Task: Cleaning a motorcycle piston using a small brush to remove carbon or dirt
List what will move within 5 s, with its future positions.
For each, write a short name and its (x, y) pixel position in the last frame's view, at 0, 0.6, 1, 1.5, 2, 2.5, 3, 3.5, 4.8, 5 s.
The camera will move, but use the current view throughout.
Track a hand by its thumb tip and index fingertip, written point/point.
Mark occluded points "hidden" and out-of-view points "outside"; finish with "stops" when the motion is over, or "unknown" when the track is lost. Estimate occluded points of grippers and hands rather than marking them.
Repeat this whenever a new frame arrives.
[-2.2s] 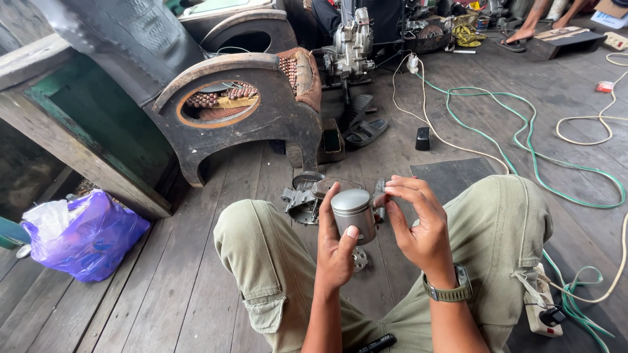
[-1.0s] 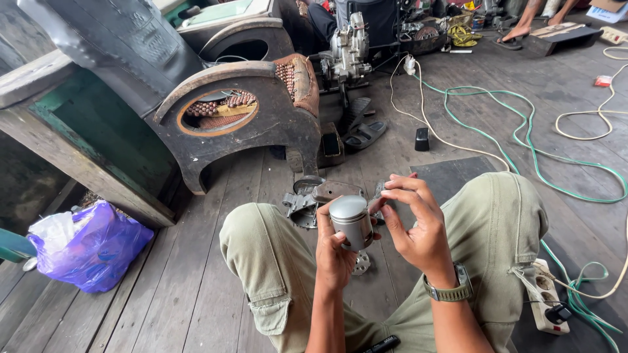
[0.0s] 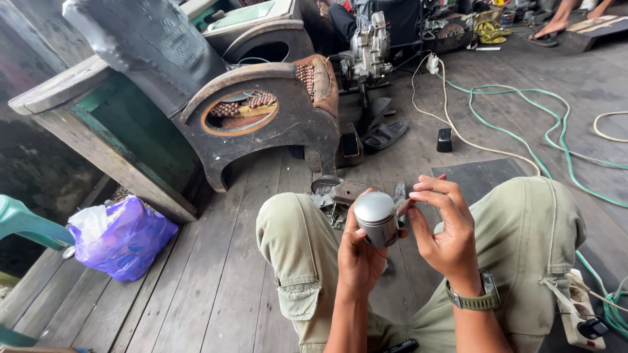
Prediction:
small red-handled brush: (408, 204) (408, 205) (410, 203) (472, 216) (435, 226) (427, 231) (426, 226) (458, 218) (398, 211) (404, 208)
left hand: (362, 230)/(371, 190) (367, 239)/(366, 192) (366, 233)/(373, 188) (384, 225)/(351, 190) (393, 230)/(354, 191) (397, 231)/(359, 191) (398, 230)/(362, 191) (384, 222)/(352, 191) (368, 231)/(367, 192) (369, 232)/(364, 195)
right hand: (407, 211)/(413, 197) (407, 213)/(412, 198) (412, 211)/(415, 193) (479, 223)/(477, 207) (431, 232)/(439, 219) (417, 237)/(426, 221) (415, 233)/(415, 226) (447, 225)/(443, 212) (402, 217)/(402, 205) (410, 213)/(408, 200)

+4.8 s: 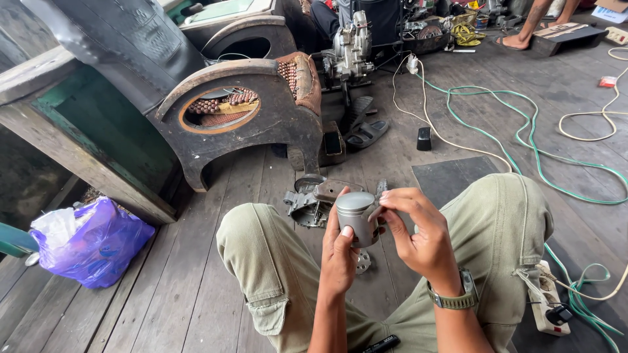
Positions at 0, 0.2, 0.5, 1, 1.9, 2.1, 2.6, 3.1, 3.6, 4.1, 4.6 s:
silver metal piston: (358, 218) (359, 217) (363, 220) (365, 224) (359, 222) (362, 221) (371, 214) (379, 202) (380, 197) (380, 205) (397, 202)
small red-handled brush: (379, 209) (385, 206) (389, 205) (389, 208) (382, 210) (387, 208) (403, 192) (409, 192) (411, 195) (412, 205) (436, 189)
left hand: (350, 229)/(349, 191) (351, 230)/(346, 194) (352, 229)/(351, 193) (350, 233)/(358, 195) (345, 230)/(354, 194) (347, 229)/(354, 192) (373, 236)/(343, 204) (386, 231)/(366, 219) (358, 224)/(366, 207) (338, 215)/(365, 213) (385, 239)/(379, 213)
right hand: (383, 214)/(382, 203) (390, 211)/(389, 198) (393, 208)/(392, 196) (392, 211)/(391, 200) (387, 215)/(386, 204) (390, 212)/(390, 200) (396, 206)/(382, 191) (381, 219)/(384, 189) (376, 219)/(388, 184) (378, 229)/(388, 186) (408, 209)/(406, 185)

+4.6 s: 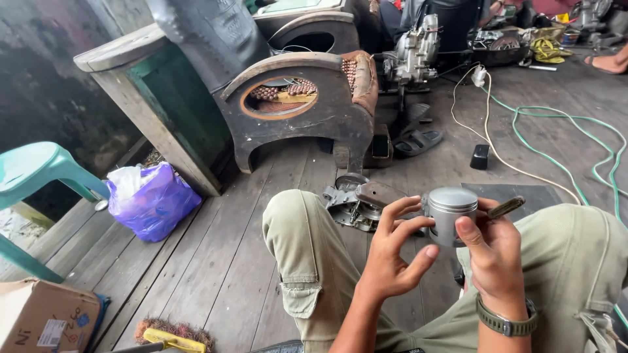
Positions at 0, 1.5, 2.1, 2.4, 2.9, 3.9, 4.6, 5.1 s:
silver metal piston: (451, 216) (408, 222) (412, 231) (410, 234) (410, 238) (411, 238) (422, 245) (411, 228)
small red-handled brush: (498, 210) (446, 210) (445, 217) (446, 217) (443, 221) (442, 221) (442, 223) (499, 221)
left hand: (435, 249)/(434, 222) (383, 224)/(408, 201) (392, 230)/(410, 198) (394, 238)/(407, 200) (394, 244)/(413, 204) (395, 254)/(414, 205) (408, 254)/(424, 212) (410, 248)/(396, 196)
right hand: (462, 225)/(464, 200) (452, 215)/(449, 199) (449, 222)/(449, 210) (451, 220)/(452, 208) (449, 225)/(447, 214) (449, 224)/(447, 212) (449, 225)/(446, 213) (505, 225)/(502, 215)

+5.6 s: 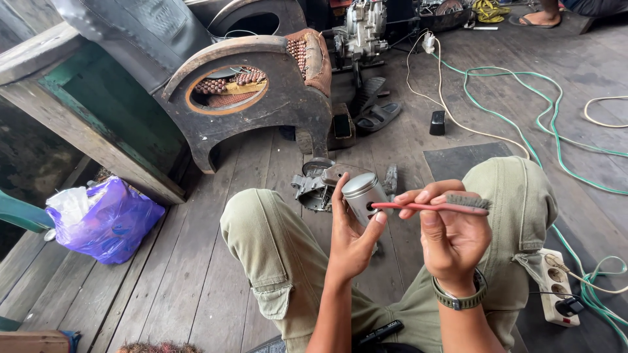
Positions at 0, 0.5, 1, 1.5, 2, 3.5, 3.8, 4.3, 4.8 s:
silver metal piston: (365, 198) (366, 199) (368, 199) (370, 199) (364, 199) (374, 217) (373, 216) (368, 214) (373, 219)
small red-handled brush: (430, 206) (412, 218) (413, 219) (416, 214) (431, 185) (398, 213) (396, 210) (399, 196) (398, 208)
left hand: (383, 216)/(346, 174) (388, 217)/(347, 177) (392, 218)/(351, 177) (392, 218)/(351, 176) (380, 215)/(344, 172) (381, 239)/(361, 177) (377, 235)/(360, 175) (347, 222)/(347, 173) (359, 231)/(357, 179)
right hand: (428, 211)/(434, 205) (397, 224)/(410, 217) (401, 218)/(399, 215) (397, 218)/(405, 212) (430, 193)/(418, 182) (408, 205)/(410, 208) (405, 204)/(407, 205) (408, 197)/(408, 193) (402, 199)/(398, 196)

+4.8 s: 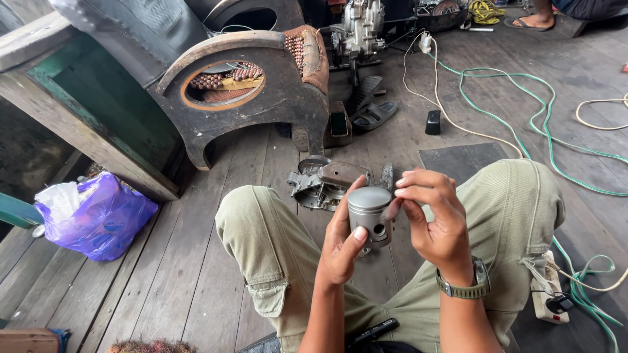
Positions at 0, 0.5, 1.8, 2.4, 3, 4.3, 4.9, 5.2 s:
small red-handled brush: (395, 205) (397, 197) (391, 209) (399, 205) (400, 200) (397, 209) (410, 203) (406, 207)
left hand: (355, 228)/(354, 176) (362, 233)/(357, 178) (361, 234)/(354, 175) (351, 232)/(358, 176) (364, 237)/(359, 179) (357, 233)/(363, 183) (370, 238)/(371, 184) (368, 237)/(366, 183)
right hand: (399, 196)/(395, 193) (405, 190)/(398, 185) (396, 206)/(392, 196) (398, 214)/(401, 196) (401, 207)/(405, 194) (398, 219)/(402, 203) (410, 214)/(414, 198) (404, 219)/(412, 201)

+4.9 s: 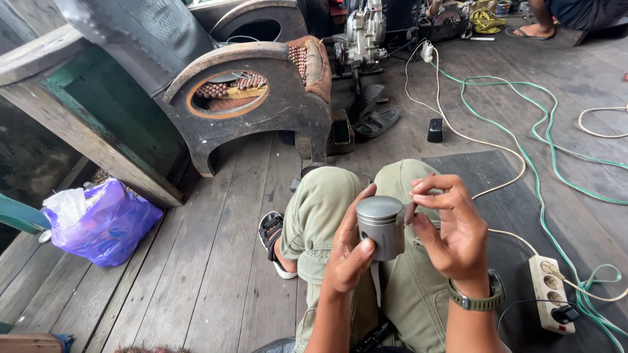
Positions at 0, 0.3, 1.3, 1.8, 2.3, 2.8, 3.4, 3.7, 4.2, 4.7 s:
silver metal piston: (381, 227) (377, 225) (364, 228) (367, 229) (390, 231) (430, 159) (406, 146) (392, 151) (380, 156) (373, 138)
small red-handled brush: (411, 209) (407, 213) (395, 216) (397, 218) (423, 213) (475, 134) (437, 126) (416, 126) (401, 134) (395, 121)
left hand: (371, 243)/(373, 190) (370, 242)/(367, 189) (356, 248)/(351, 190) (360, 252)/(356, 190) (385, 250)/(387, 197) (428, 175)/(426, 122) (396, 153)/(406, 116) (382, 155)/(391, 127) (385, 161)/(380, 136) (377, 142)/(372, 118)
right hand: (411, 219)/(415, 204) (405, 224)/(412, 207) (393, 220)/(398, 206) (397, 221)/(401, 209) (426, 225)/(431, 204) (479, 148)/(487, 121) (444, 136)/(442, 123) (421, 137)/(419, 120) (405, 140)/(402, 127) (398, 129)/(397, 114)

